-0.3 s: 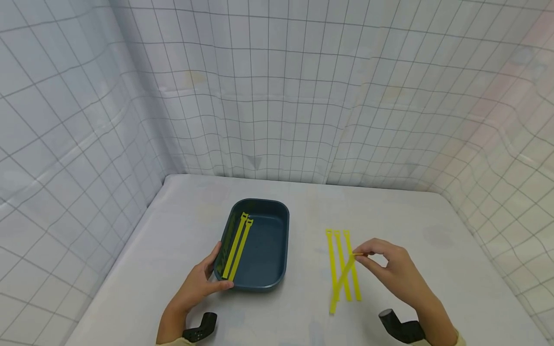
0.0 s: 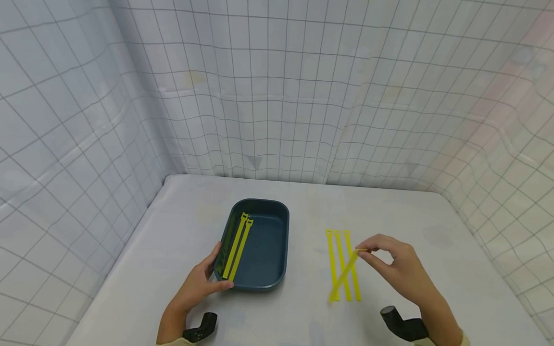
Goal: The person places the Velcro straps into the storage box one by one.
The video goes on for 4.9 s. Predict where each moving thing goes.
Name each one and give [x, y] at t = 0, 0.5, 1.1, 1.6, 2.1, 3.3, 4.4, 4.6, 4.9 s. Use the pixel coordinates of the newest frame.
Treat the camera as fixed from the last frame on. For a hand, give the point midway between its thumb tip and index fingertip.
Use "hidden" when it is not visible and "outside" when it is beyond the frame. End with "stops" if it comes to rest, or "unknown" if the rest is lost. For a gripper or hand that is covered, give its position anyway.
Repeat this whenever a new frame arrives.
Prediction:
yellow Velcro strap: [345, 275] [316, 234] [271, 240] [255, 253] [249, 250] [248, 251] stops
right hand: [349, 253] [329, 211] [279, 214] [257, 226] [251, 221] stops

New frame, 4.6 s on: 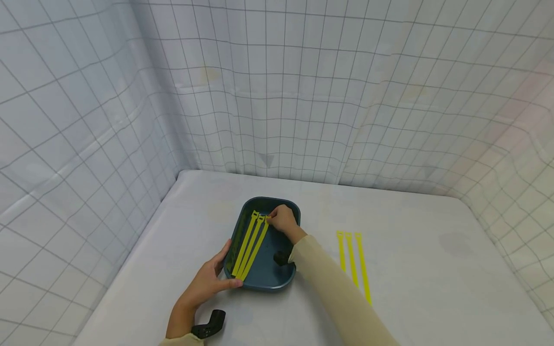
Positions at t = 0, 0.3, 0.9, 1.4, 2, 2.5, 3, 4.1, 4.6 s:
right hand: [259, 220] [259, 220] [262, 212] [266, 212] [286, 215] [302, 222] [319, 226] [332, 233] [332, 232]

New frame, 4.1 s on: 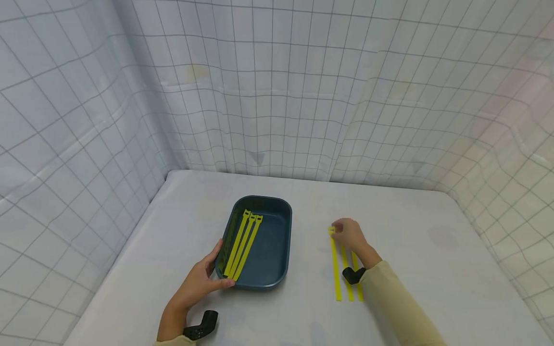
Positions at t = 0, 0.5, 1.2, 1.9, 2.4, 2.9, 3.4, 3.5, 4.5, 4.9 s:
right hand: [323, 230] [323, 229] [327, 228] [333, 229] [331, 231] [335, 234] [339, 239] [340, 240] [344, 242] [341, 233]

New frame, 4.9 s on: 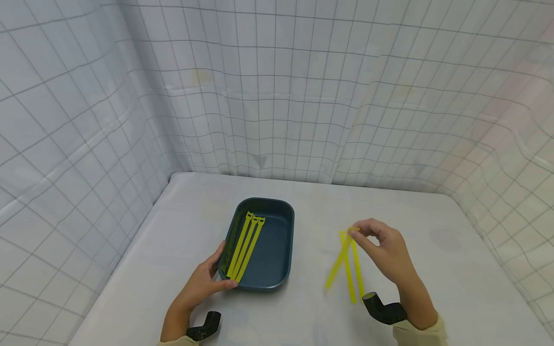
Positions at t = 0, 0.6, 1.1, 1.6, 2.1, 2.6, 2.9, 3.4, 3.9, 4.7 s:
yellow Velcro strap: [339, 259] [322, 249] [305, 245] [289, 250] [276, 242] [263, 251] [255, 254] stops
right hand: [343, 234] [326, 223] [310, 218] [291, 218] [281, 212] [262, 223] [254, 227] [255, 223] [257, 222] [260, 221]

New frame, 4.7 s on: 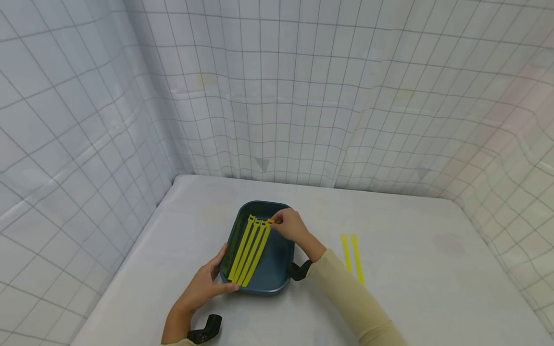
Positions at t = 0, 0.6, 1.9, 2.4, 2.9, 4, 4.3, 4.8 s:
right hand: [262, 224] [261, 222] [261, 224] [266, 222] [267, 220] [287, 215] [297, 219] [315, 227]

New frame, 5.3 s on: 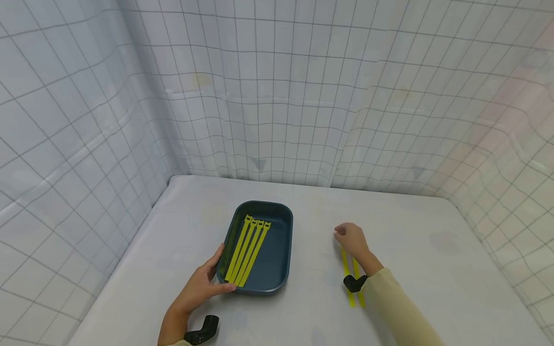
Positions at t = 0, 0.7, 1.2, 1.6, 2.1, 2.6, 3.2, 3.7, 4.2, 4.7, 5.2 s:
yellow Velcro strap: [346, 268] [346, 268] [346, 268] [346, 268] [346, 268] [353, 273] [354, 270] [358, 263] [364, 262] hidden hidden
right hand: [327, 232] [334, 236] [334, 236] [333, 237] [333, 240] [335, 242] [336, 238] [340, 236] [345, 235] [351, 239] [357, 244]

